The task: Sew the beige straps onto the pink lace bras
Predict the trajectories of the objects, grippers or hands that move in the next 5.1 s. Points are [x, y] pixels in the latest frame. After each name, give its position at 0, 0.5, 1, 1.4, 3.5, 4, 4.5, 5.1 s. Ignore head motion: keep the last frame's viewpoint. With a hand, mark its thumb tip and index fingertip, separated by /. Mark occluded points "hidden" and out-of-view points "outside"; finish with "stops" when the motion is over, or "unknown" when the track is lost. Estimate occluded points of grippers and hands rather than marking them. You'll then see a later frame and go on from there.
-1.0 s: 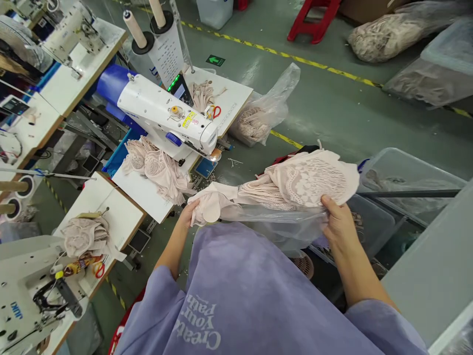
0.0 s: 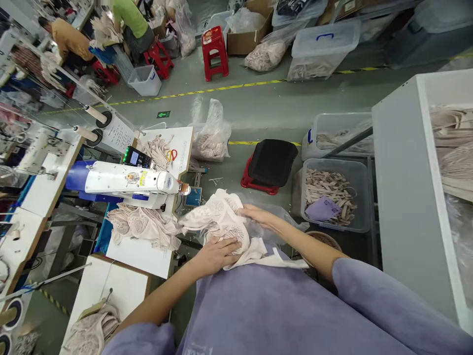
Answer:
bundle of pink lace bra pieces: [224, 227] [233, 229] [208, 229] [184, 270] [414, 150] stops
clear plastic bag: [277, 227] [280, 218] [266, 227] [234, 224] hidden [246, 217] [265, 221] [284, 215]
purple paper ticket with QR codes: hidden hidden hidden hidden hidden [212, 194] [227, 200] [250, 210]
left hand: [231, 257]/[242, 259] [208, 230]/[217, 234] [226, 248]/[216, 225] [206, 301]/[199, 261] unknown
right hand: [233, 210]/[229, 212] [236, 232]/[229, 219] [226, 253]/[220, 243] [212, 279]/[203, 273] unknown

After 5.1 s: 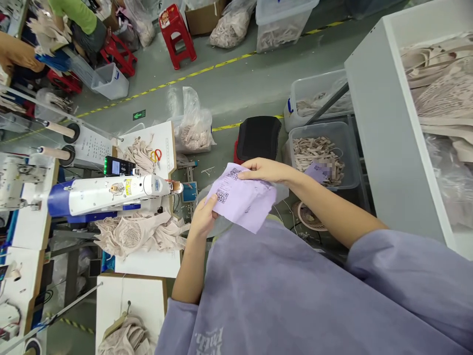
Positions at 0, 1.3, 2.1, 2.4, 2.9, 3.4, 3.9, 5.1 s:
clear plastic bag: [278, 193] hidden hidden hidden [185, 93] stops
purple paper ticket with QR codes: [242, 197] [259, 199] [283, 172] [261, 155] [202, 132] [176, 129] [168, 115] [179, 116]
left hand: [218, 194]/[223, 194] [230, 206]/[233, 199] [253, 184]/[255, 183] [233, 166]/[237, 167] [183, 140]/[198, 144] [159, 138]/[172, 140] [158, 127]/[166, 128] [172, 134]/[177, 134]
right hand: [239, 179]/[236, 181] [243, 173]/[257, 177] [261, 147]/[272, 153] [240, 133]/[252, 140] unknown

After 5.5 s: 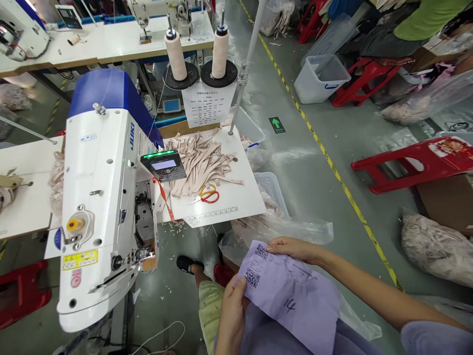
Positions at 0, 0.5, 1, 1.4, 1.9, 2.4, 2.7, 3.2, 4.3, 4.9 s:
purple paper ticket with QR codes: [290, 294] [287, 294] [286, 298] [285, 296] [289, 295] [287, 293] [287, 295] [287, 302] [282, 303] [289, 301]
left hand: [246, 275]/[251, 270] [246, 275]/[251, 269] [245, 279]/[250, 272] [246, 277]/[250, 271] [247, 275]/[251, 269] [246, 273]/[251, 267] [245, 275]/[251, 270] [251, 271]/[251, 275] [246, 271]/[251, 284] [248, 279]/[250, 275]
right hand: [266, 251]/[279, 254] [267, 251]/[278, 257] [266, 254]/[275, 261] [267, 253]/[276, 261] [268, 254]/[276, 260] [268, 255]/[276, 261] [267, 254]/[273, 260] [265, 265]/[278, 264] [269, 269]/[281, 271] [277, 264]/[281, 269]

